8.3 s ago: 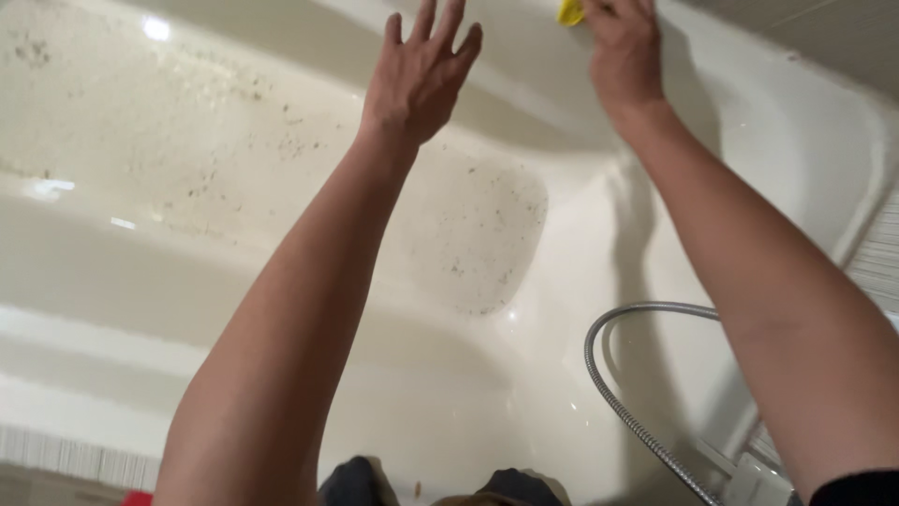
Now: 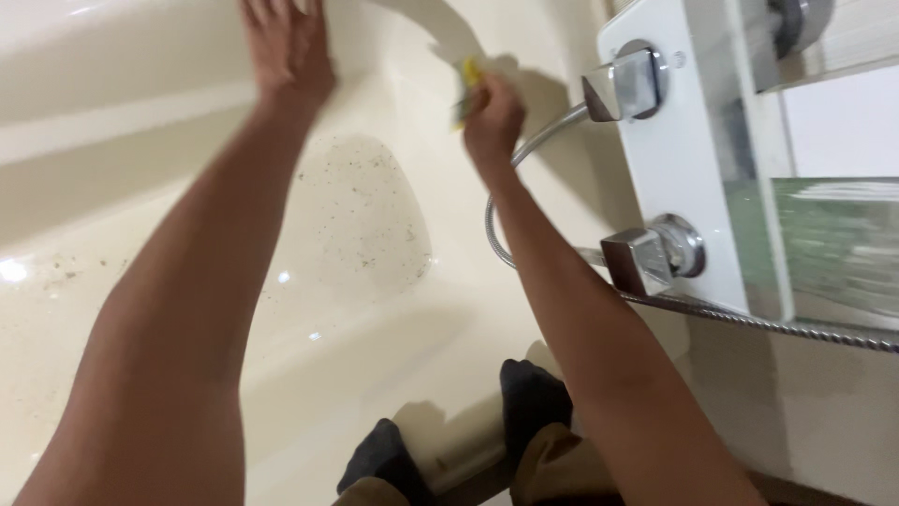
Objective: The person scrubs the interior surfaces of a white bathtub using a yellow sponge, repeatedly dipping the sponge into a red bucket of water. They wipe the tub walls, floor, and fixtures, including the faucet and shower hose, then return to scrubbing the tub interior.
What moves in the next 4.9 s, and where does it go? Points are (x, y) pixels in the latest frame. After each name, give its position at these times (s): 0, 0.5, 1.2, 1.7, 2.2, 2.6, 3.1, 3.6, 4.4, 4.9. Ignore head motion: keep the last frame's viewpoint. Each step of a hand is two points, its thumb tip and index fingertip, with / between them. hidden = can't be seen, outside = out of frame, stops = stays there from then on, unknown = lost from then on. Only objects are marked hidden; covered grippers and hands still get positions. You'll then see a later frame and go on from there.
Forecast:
yellow sponge: (466, 93) (440, 116) (478, 126) (528, 149) (561, 107) (545, 77) (536, 149) (538, 92) (506, 88) (525, 116)
right hand: (478, 76)/(474, 72) (459, 124)/(478, 99) (603, 326)/(606, 325) (580, 155)/(583, 105) (583, 150)/(591, 105) (584, 145)/(592, 99) (591, 144)/(593, 100) (587, 145)/(594, 102) (591, 147)/(597, 105) (594, 146)/(597, 101)

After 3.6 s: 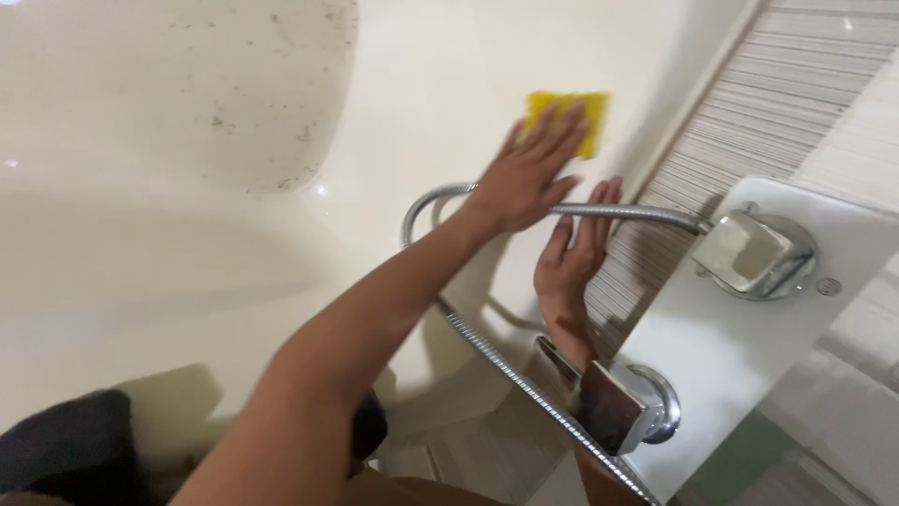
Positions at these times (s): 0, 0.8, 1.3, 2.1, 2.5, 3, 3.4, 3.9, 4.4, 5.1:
yellow sponge: (566, 124) (547, 91) (531, 131) (458, 61) (392, 224) (435, 119) (402, 228) (408, 109) (482, 190) (477, 248)
left hand: (578, 180)/(584, 122) (564, 141)/(563, 86) (540, 173)/(543, 124) (477, 98)/(475, 54) (404, 259)/(397, 217) (450, 164)/(444, 120) (421, 264)/(417, 224) (431, 137)/(418, 93) (478, 233)/(500, 190) (474, 290)/(491, 252)
right hand: (568, 212)/(603, 182) (570, 218)/(603, 186) (572, 217)/(607, 183) (572, 215)/(608, 179) (546, 223)/(546, 201) (472, 254)/(472, 214) (469, 252)/(472, 214) (467, 253)/(473, 214) (467, 245)/(489, 197) (528, 243)/(538, 204)

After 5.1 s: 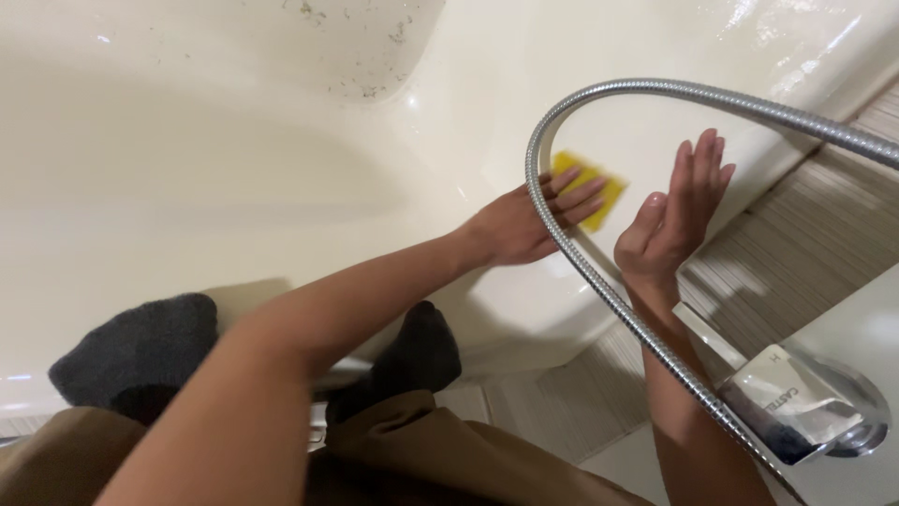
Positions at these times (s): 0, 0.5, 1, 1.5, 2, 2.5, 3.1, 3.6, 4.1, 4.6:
yellow sponge: (583, 191) (432, 148) (482, 142) (485, 142) (514, 233) (550, 272) (616, 261) (688, 246) (622, 277) (595, 297)
left hand: (571, 239)/(599, 197) (462, 189)/(445, 139) (520, 183)/(501, 128) (521, 185)/(498, 131) (522, 284)/(530, 234) (544, 326)/(570, 279) (571, 308)/(615, 251) (644, 304)/(678, 233) (522, 252)/(578, 224) (523, 291)/(571, 252)
right hand: (660, 191)/(684, 143) (640, 179)/(675, 134) (634, 180)/(669, 135) (626, 179)/(658, 135) (652, 199)/(651, 168) (552, 324)/(576, 298) (603, 290)/(611, 267) (621, 269)/(684, 254) (579, 284)/(630, 265) (577, 308)/(615, 289)

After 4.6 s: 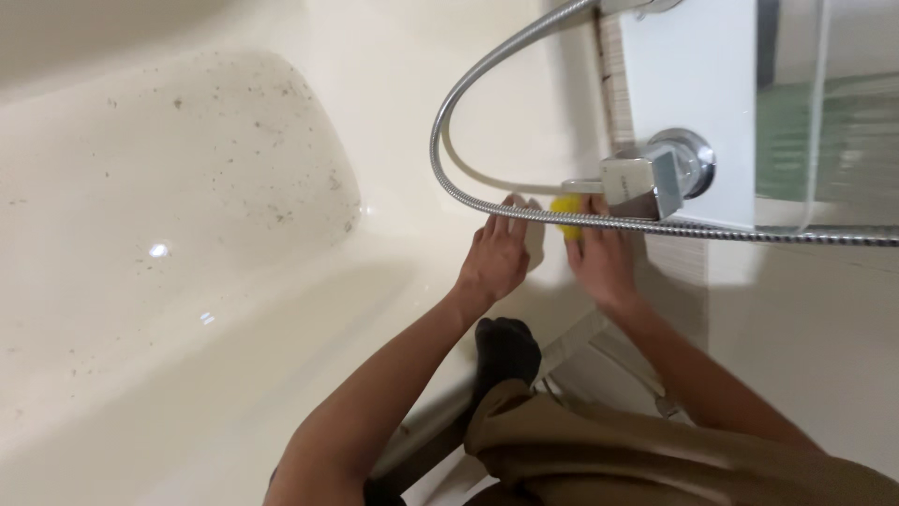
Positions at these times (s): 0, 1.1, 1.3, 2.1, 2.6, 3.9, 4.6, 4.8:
yellow sponge: (570, 215) (597, 159) (600, 210) outside outside outside outside outside
left hand: (519, 254)/(523, 203) (405, 263)/(403, 256) (395, 266)/(392, 266) (421, 154)/(421, 144) (382, 151)/(385, 142) (380, 136)/(375, 131) (428, 334)/(437, 290) (483, 381)/(491, 342)
right hand: (567, 233)/(577, 198) (610, 192)/(600, 158) (632, 239)/(603, 195) outside outside outside outside outside

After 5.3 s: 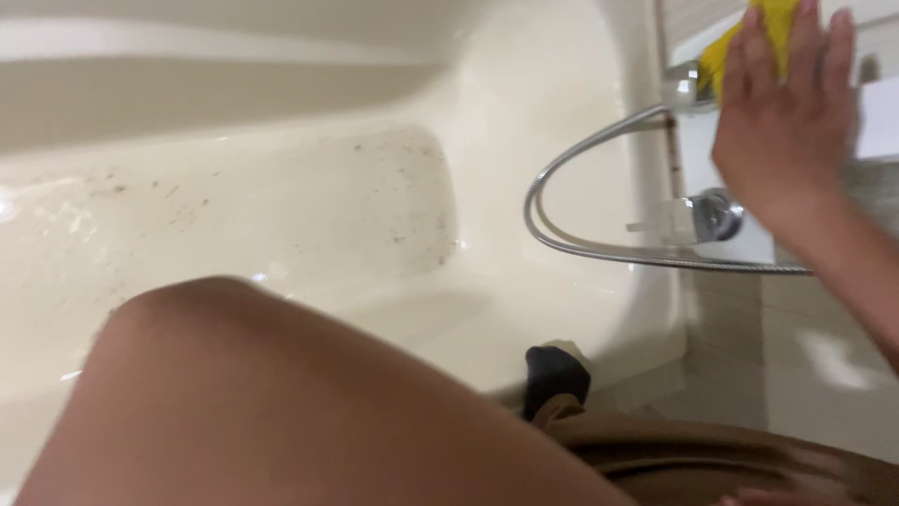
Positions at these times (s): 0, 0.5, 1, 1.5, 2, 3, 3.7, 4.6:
yellow sponge: (751, 45) (726, 59) (754, 94) (689, 217) (628, 202) (712, 194) (733, 83) (704, 103)
left hand: (548, 382)/(555, 365) (576, 345)/(575, 337) (535, 208)/(532, 201) (569, 197)/(566, 188) (558, 206)/(559, 201) (647, 222)/(672, 192) (588, 191)/(599, 155) (565, 159)/(569, 137)
right hand: (725, 108)/(734, 39) (714, 119)/(741, 51) (726, 158)/(751, 90) (675, 246)/(695, 204) (652, 270)/(637, 222) (719, 249)/(725, 199) (717, 146)/(728, 82) (692, 167)/(695, 141)

